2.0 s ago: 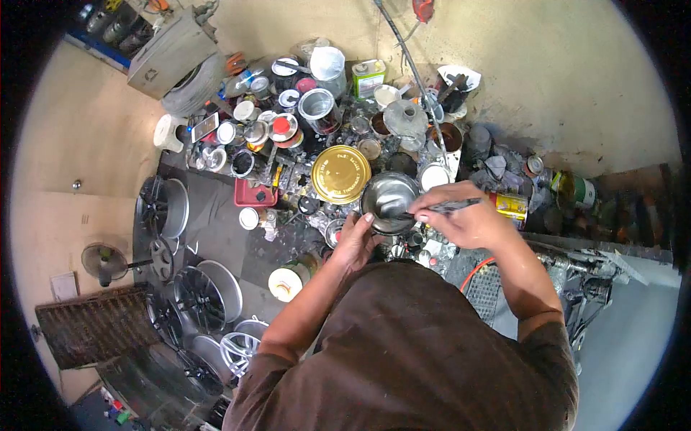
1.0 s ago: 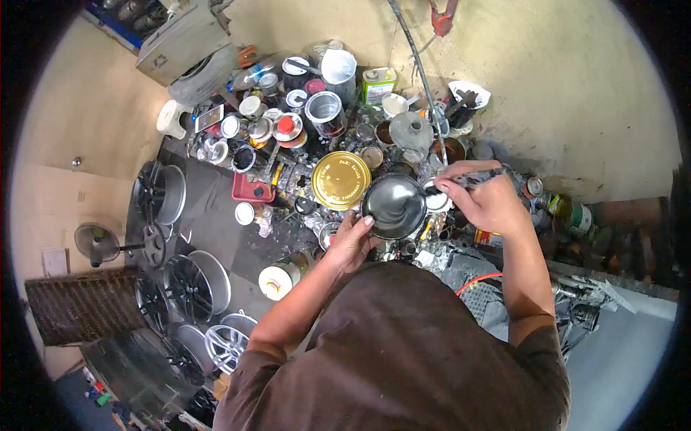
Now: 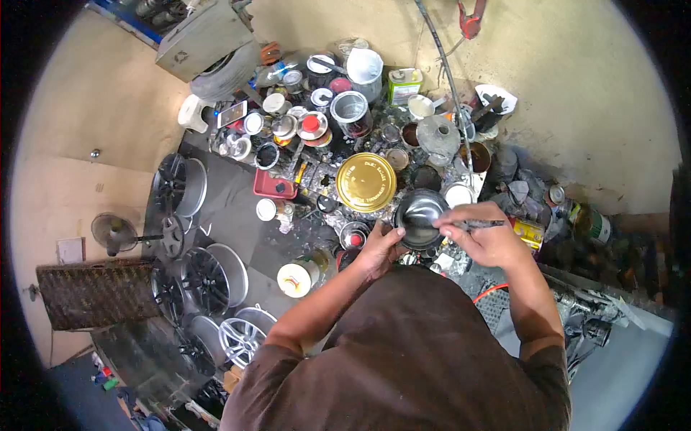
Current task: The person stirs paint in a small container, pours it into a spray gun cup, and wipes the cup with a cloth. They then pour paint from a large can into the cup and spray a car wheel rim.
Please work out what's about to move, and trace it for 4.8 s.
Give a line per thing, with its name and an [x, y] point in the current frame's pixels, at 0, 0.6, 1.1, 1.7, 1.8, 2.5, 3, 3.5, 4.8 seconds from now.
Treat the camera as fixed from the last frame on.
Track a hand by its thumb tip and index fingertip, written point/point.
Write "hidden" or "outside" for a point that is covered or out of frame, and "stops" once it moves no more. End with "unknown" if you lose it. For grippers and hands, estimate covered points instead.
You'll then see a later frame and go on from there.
small cup of gray paint: [422, 219] [421, 218] [427, 219] [420, 215] [419, 217] [414, 223] [408, 212] [406, 211] [402, 213]
paint-coated stirring stick: [464, 223] [462, 223] [474, 211] [480, 220] [467, 226] [459, 213] [442, 212] [437, 215] hidden
left hand: [403, 225]/[394, 212] [401, 225]/[394, 212] [405, 224]/[403, 214] [399, 223]/[399, 209] [399, 224]/[397, 213] [397, 224]/[398, 218] [395, 215]/[393, 211] [386, 214]/[389, 216] [294, 280]/[300, 282]
right hand: [446, 229]/[447, 225] [448, 226]/[448, 223] [461, 211]/[460, 206] [463, 222]/[464, 213] [454, 230]/[452, 221] [451, 209]/[449, 214] [437, 209]/[437, 206] [444, 210]/[442, 210] [372, 116]/[384, 107]

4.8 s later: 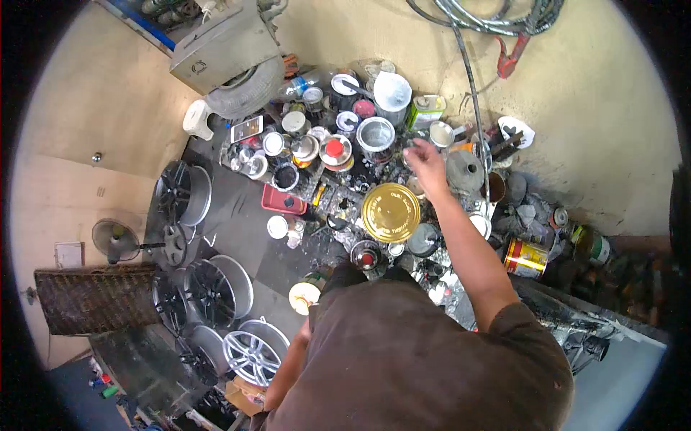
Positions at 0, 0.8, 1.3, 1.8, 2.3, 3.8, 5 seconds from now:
translucent plastic measuring cup: [391, 106] [393, 100] [405, 100] [443, 241] [483, 263] [464, 276] [476, 249]
white paint strainer with stick handle: [391, 91] [394, 88] [405, 87] [442, 236] [490, 245] [437, 241] [482, 244]
left hand: [313, 304]/[317, 304] [268, 294]/[260, 289] [297, 265]/[282, 243] [428, 266]/[428, 246] [470, 260]/[467, 251] [423, 241]/[418, 236] [462, 266]/[465, 250]
right hand: [405, 150]/[414, 140] [385, 109]/[400, 90] [386, 112]/[412, 85] [429, 262]/[453, 222] [471, 278]/[498, 244] [450, 277]/[463, 239] [459, 268]/[470, 234]

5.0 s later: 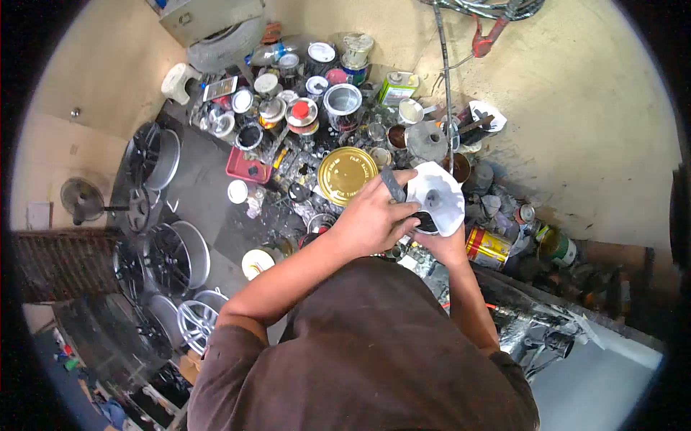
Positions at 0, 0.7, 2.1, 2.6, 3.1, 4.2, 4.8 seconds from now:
translucent plastic measuring cup: [432, 215] [381, 131] [365, 82] stops
white paint strainer with stick handle: [435, 198] [397, 110] [357, 65] stops
left hand: [413, 221]/[417, 204] [333, 173]/[345, 121] [305, 234]/[303, 221] [365, 213]/[365, 215] [367, 207]/[363, 212] [372, 214]/[368, 213] [371, 219]/[364, 208]
right hand: [412, 230]/[426, 196] [364, 147]/[385, 121] [382, 232]/[384, 233] [413, 221]/[412, 218] [402, 218]/[400, 211] [412, 213]/[409, 210] [408, 219]/[406, 214]

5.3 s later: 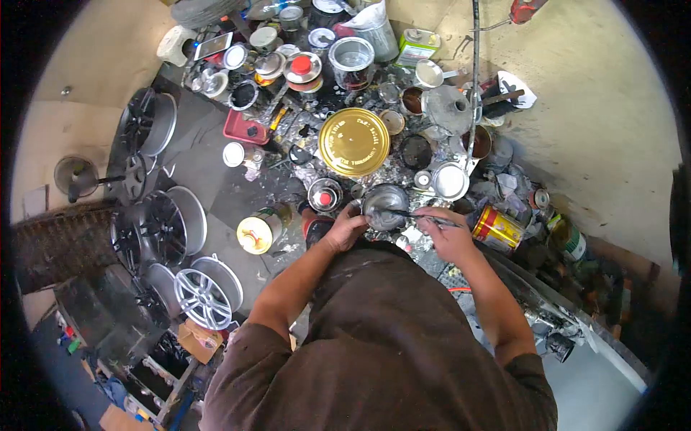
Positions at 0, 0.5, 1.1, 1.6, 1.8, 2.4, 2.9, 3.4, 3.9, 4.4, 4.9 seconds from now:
small cup of gray paint: [385, 207] [386, 224] [371, 246] [318, 296] [324, 322] [388, 366] [385, 385] [331, 374] [327, 383] [325, 421] [327, 415]
paint-coated stirring stick: [423, 218] [456, 241] [454, 321] [368, 383] [365, 391] outside outside [353, 430] outside outside outside
left hand: [368, 216]/[368, 199] [364, 232]/[366, 205] [341, 242]/[356, 216] [294, 280]/[317, 264] [301, 304]/[324, 288] [366, 353]/[383, 333] [370, 366]/[381, 356] [322, 353]/[335, 346] [320, 365]/[331, 360] [313, 404]/[328, 397] [313, 399]/[326, 390]
right hand: [425, 218]/[419, 212] [448, 235]/[445, 229] [444, 300]/[442, 291] [374, 369]/[371, 361] [359, 378]/[357, 377] [422, 426]/[425, 419] outside/[412, 430] [364, 428]/[361, 421] outside outside outside

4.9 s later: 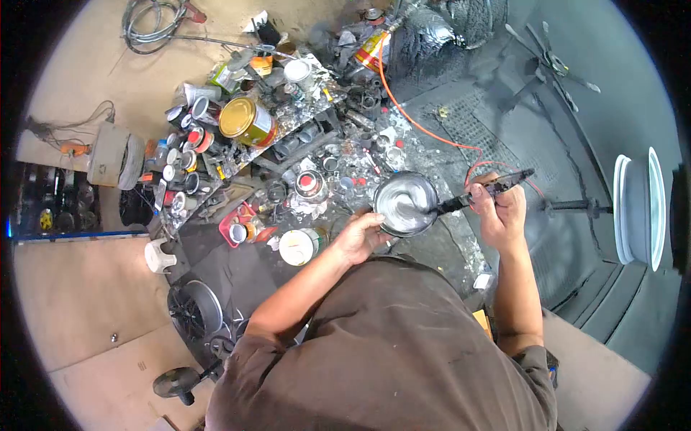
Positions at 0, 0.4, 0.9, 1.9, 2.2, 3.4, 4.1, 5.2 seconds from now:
small cup of gray paint: [406, 204] [395, 201] [398, 203] [401, 199] [399, 198] [359, 174] [287, 121] [282, 108]
paint-coated stirring stick: [477, 194] [461, 182] [461, 181] [478, 166] [471, 172] [398, 135] [281, 103] [278, 80]
left hand: [381, 214]/[391, 203] [371, 213]/[378, 201] [375, 215]/[381, 205] [377, 211]/[389, 201] [376, 212]/[388, 200] [339, 190]/[345, 184] [288, 130]/[290, 129] [324, 163]/[326, 169]
right hand: [473, 185]/[470, 189] [453, 175]/[451, 175] [452, 177]/[453, 179] [473, 157]/[469, 166] [473, 157]/[472, 164] [437, 197]/[443, 187] [431, 321]/[434, 321] [426, 148]/[440, 137]

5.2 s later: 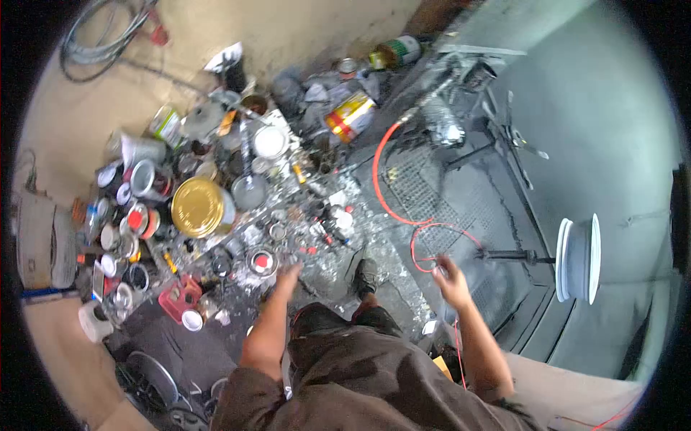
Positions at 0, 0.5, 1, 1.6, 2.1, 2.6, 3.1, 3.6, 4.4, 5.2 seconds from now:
spray gun with black cup: [466, 75] [465, 75] [502, 114] [531, 175] [512, 182] [479, 170] [483, 175] [506, 169] [494, 112] [454, 86]
orange air hose: [378, 194] [378, 194] [440, 232] [472, 261] [480, 278] [463, 259] [466, 257] [472, 253] [460, 231] [412, 209]
left hand: [299, 260]/[296, 262] [367, 340]/[365, 341] [387, 287]/[371, 281] [508, 217]/[506, 211] [491, 235]/[489, 230] [359, 306]/[352, 304] [364, 341]/[356, 341] [400, 290]/[389, 282] [370, 324]/[361, 327] [376, 343]/[363, 344]
right hand: [432, 271]/[441, 255] [438, 70]/[448, 80] [484, 116]/[481, 110] [517, 184]/[521, 173] [510, 199]/[503, 187] [477, 172]/[469, 182] [473, 187]/[474, 176] [488, 182]/[492, 168] [482, 105]/[479, 108] [452, 108]/[459, 91]

